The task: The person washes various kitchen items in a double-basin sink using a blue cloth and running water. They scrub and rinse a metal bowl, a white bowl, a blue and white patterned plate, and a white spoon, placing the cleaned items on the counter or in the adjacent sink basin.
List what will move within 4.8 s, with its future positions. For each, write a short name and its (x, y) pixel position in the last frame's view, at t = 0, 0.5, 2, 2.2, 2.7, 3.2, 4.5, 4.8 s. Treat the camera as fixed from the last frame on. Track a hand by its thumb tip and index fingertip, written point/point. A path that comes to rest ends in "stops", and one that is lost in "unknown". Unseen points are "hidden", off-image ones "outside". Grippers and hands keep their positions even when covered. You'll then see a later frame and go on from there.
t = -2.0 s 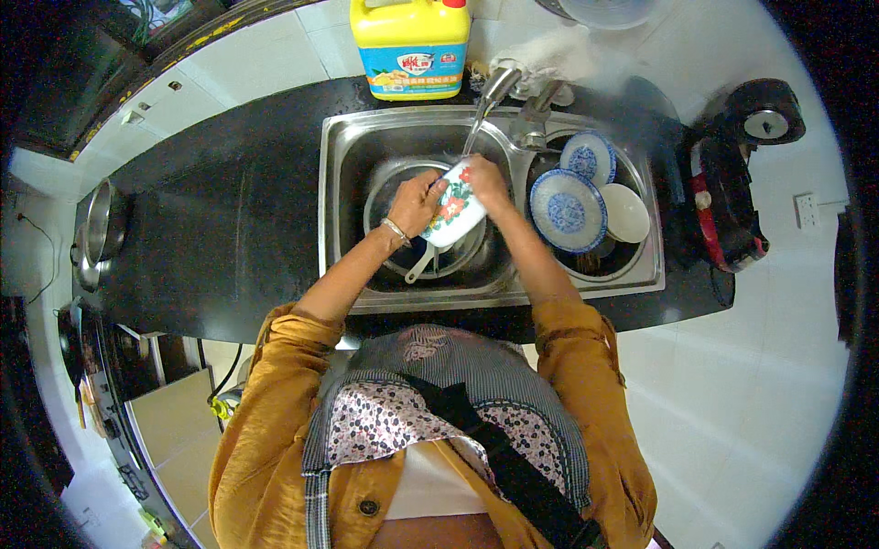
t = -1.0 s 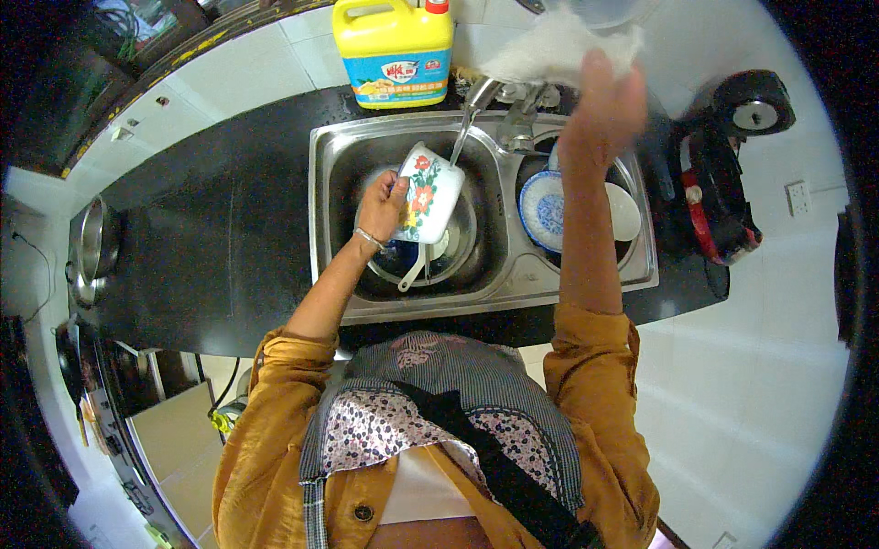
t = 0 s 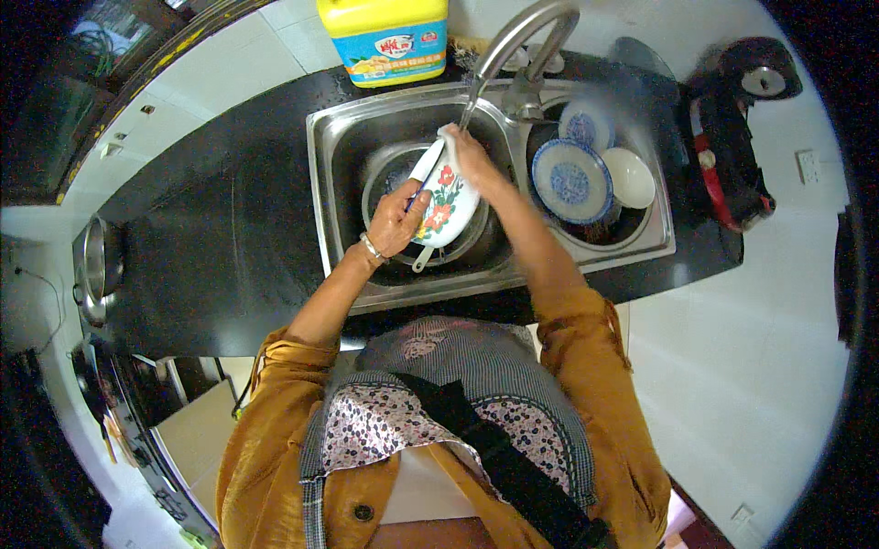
white floral enamel bowl: (445, 196) (424, 193) (425, 200) (419, 213) (426, 209) (426, 193) (439, 192) (449, 185)
left hand: (426, 194)/(422, 201) (400, 178)/(405, 188) (407, 172)/(420, 177) (423, 175)/(419, 182) (403, 165)/(403, 172) (378, 147)/(387, 156) (409, 206)/(403, 164) (413, 202)/(411, 162)
right hand: (444, 140)/(443, 144) (440, 139)/(425, 142) (441, 126)/(429, 111) (412, 160)/(415, 159) (466, 139)/(464, 164) (497, 139)/(486, 148) (431, 193)/(424, 184) (414, 197)/(411, 189)

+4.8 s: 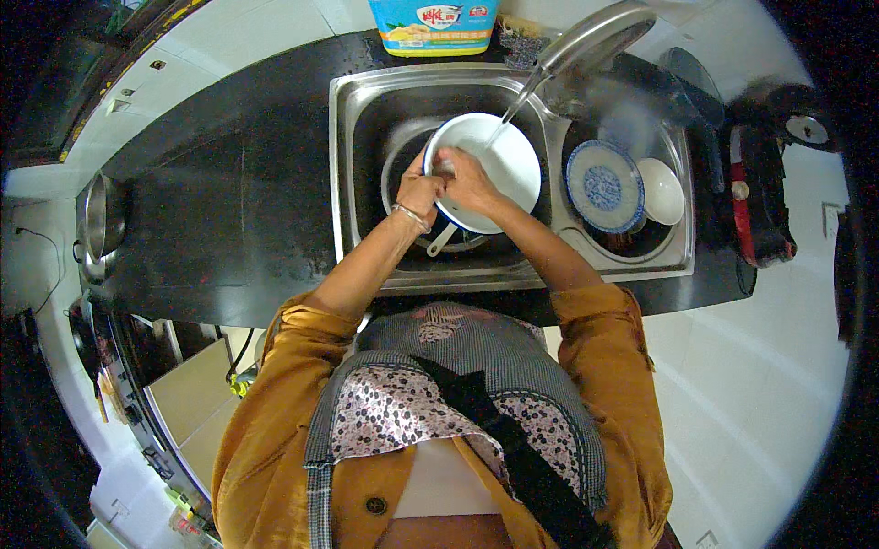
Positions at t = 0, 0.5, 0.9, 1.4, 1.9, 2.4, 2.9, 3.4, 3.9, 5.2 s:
white floral enamel bowl: (483, 173) (469, 150) (483, 159) (467, 150) (428, 131) (306, 95) (219, 137) stops
white dishcloth: hidden (460, 177) (465, 182) (471, 187) (477, 192) (487, 209) (512, 205) (558, 195) (567, 199) hidden
blue and white patterned plate: (604, 187) (604, 187) (604, 187) (604, 187) (604, 187) (604, 187) (604, 187) (603, 185) (605, 185) (476, 170)
left hand: (441, 184)/(443, 140) (429, 171)/(431, 134) (463, 152)/(459, 122) (454, 153)/(427, 126) (394, 169)/(434, 138) (279, 143)/(250, 114) (224, 163)/(202, 170) (223, 167)/(219, 176) (382, 164)/(346, 128) (425, 155)/(444, 158)
right hand: (441, 178)/(439, 168) (434, 203)/(442, 191) (470, 191)/(473, 178) (454, 196)/(455, 183) (479, 221)/(480, 211) (492, 221)/(486, 213) (532, 188)/(521, 192) (577, 196)/(564, 186) (592, 200)/(577, 187) (472, 165)/(476, 145)

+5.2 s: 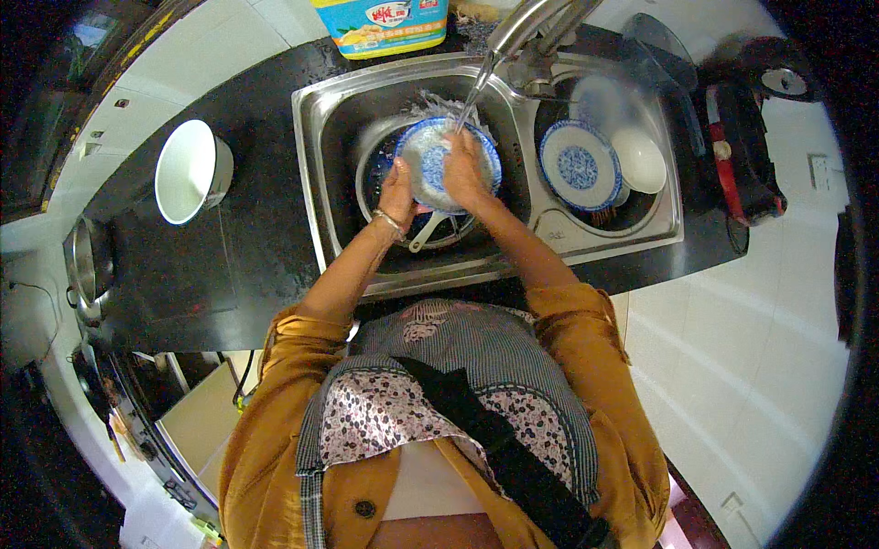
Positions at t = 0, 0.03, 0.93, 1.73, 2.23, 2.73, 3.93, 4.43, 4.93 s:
white dishcloth: hidden hidden hidden hidden hidden hidden hidden (541, 126) (480, 130)
blue and white patterned plate: (445, 165) (446, 165) (423, 178) (439, 172) (431, 169) (435, 173) (441, 167) (428, 170) (424, 160)
left hand: (393, 157)/(413, 156) (396, 157)/(416, 156) (393, 153)/(379, 139) (430, 193)/(434, 184) (413, 178)/(418, 174) (414, 181)/(419, 177) (410, 164)/(411, 167) (404, 170)/(412, 173) (409, 176)/(422, 177)
right hand: (443, 160)/(444, 139) (437, 157)/(439, 134) (453, 188)/(446, 178) (450, 116)/(443, 117) (419, 170)/(418, 147) (413, 159)/(404, 144) (469, 172)/(465, 170) (569, 95)/(540, 101) (486, 134)/(485, 115)

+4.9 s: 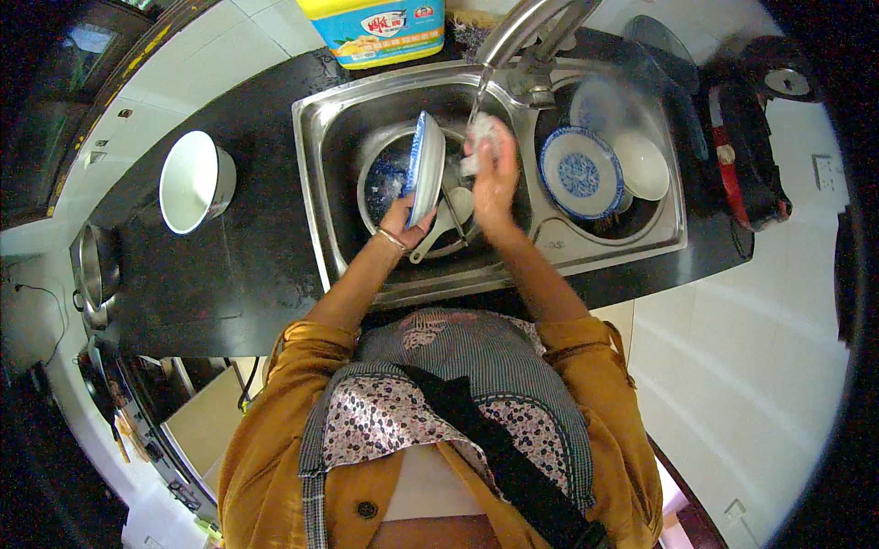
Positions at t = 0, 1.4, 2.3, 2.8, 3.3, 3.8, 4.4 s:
white dishcloth: (479, 140) (526, 134) (454, 170) (446, 165) stops
blue and white patterned plate: (426, 169) (248, 183) stops
metal ladle: (455, 217) (455, 217) (455, 217) (420, 182) (452, 203) (481, 165) hidden
white rice paddle: (444, 222) (444, 222) (444, 222) (444, 222) (434, 209) (430, 203) (403, 242)
left hand: (411, 185)/(424, 185) (232, 203)/(218, 194) (229, 199)/(219, 205) (271, 196)/(250, 184) (471, 254)/(469, 215) (462, 254)/(466, 211) (435, 250)/(461, 219)
right hand: (487, 143)/(486, 124) (545, 104)/(531, 117) (445, 225)/(452, 210) (460, 214)/(457, 198) (490, 213)/(487, 208) (510, 201)/(515, 191) (483, 220)/(485, 213)

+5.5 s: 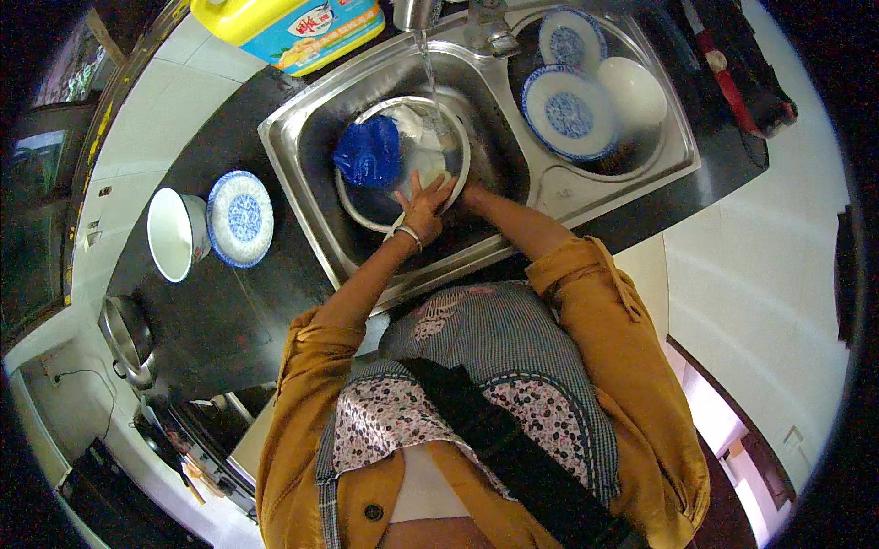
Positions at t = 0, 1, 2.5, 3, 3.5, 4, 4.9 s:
white dishcloth: (424, 135) (424, 135) (424, 135) (417, 138) (419, 172) (459, 117) (499, 107)
blue and white patterned plate: (569, 113) (569, 113) (321, 183) (357, 166) (412, 139) (417, 146) (438, 146)
white rice paddle: (397, 224) (412, 196) (387, 225) stops
left hand: (432, 216)/(455, 181) (433, 220)/(427, 186) (324, 222)/(298, 192) (355, 189)/(325, 169) (358, 150)/(380, 132) (361, 148)/(389, 135) (383, 149)/(399, 139)
right hand: (436, 182)/(433, 183) (594, 125)/(620, 117) (412, 202)/(409, 198) (417, 143)/(414, 127) (432, 171)/(418, 157) (446, 144)/(427, 127) (474, 101)/(489, 103)

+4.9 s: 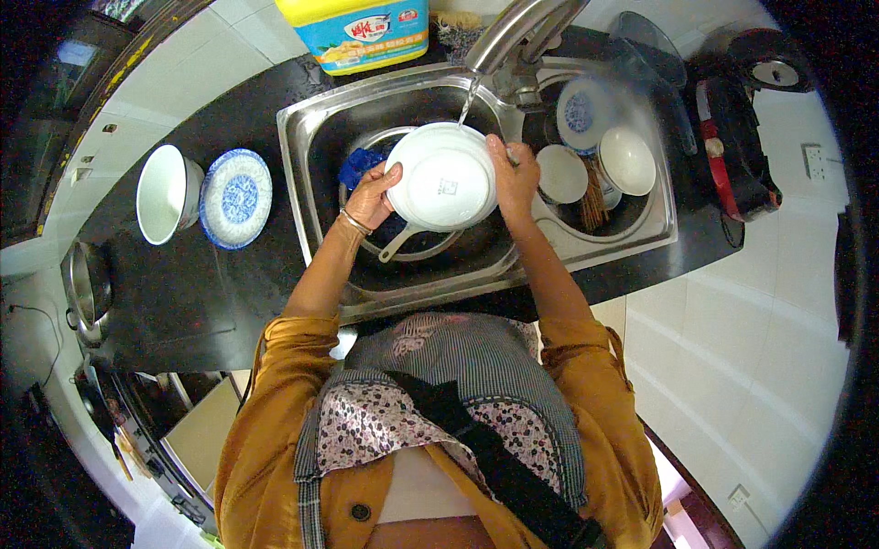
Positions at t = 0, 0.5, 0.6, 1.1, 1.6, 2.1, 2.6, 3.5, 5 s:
white dishcloth: (514, 155) (520, 125) (523, 123) (426, 190) (426, 210) (427, 227) hidden hidden (460, 195)
blue and white patterned plate: (444, 177) (429, 172) (429, 172) (422, 189) (413, 211) (412, 186) (412, 185) (417, 212) (435, 173)
left hand: (396, 167)/(411, 161) (386, 164)/(399, 158) (386, 165)/(398, 157) (389, 189)/(397, 183) (400, 211)/(407, 199) (411, 227)/(417, 207) (410, 217)/(389, 187) (413, 238)/(416, 223) (376, 158)/(415, 166)
right hand: (490, 143)/(501, 148) (530, 104)/(545, 100) (541, 101)/(546, 99) (422, 215)/(414, 194) (404, 174)/(402, 163) (427, 191)/(412, 192) (431, 197)/(441, 195) (424, 172)/(419, 156) (461, 208)/(459, 191)

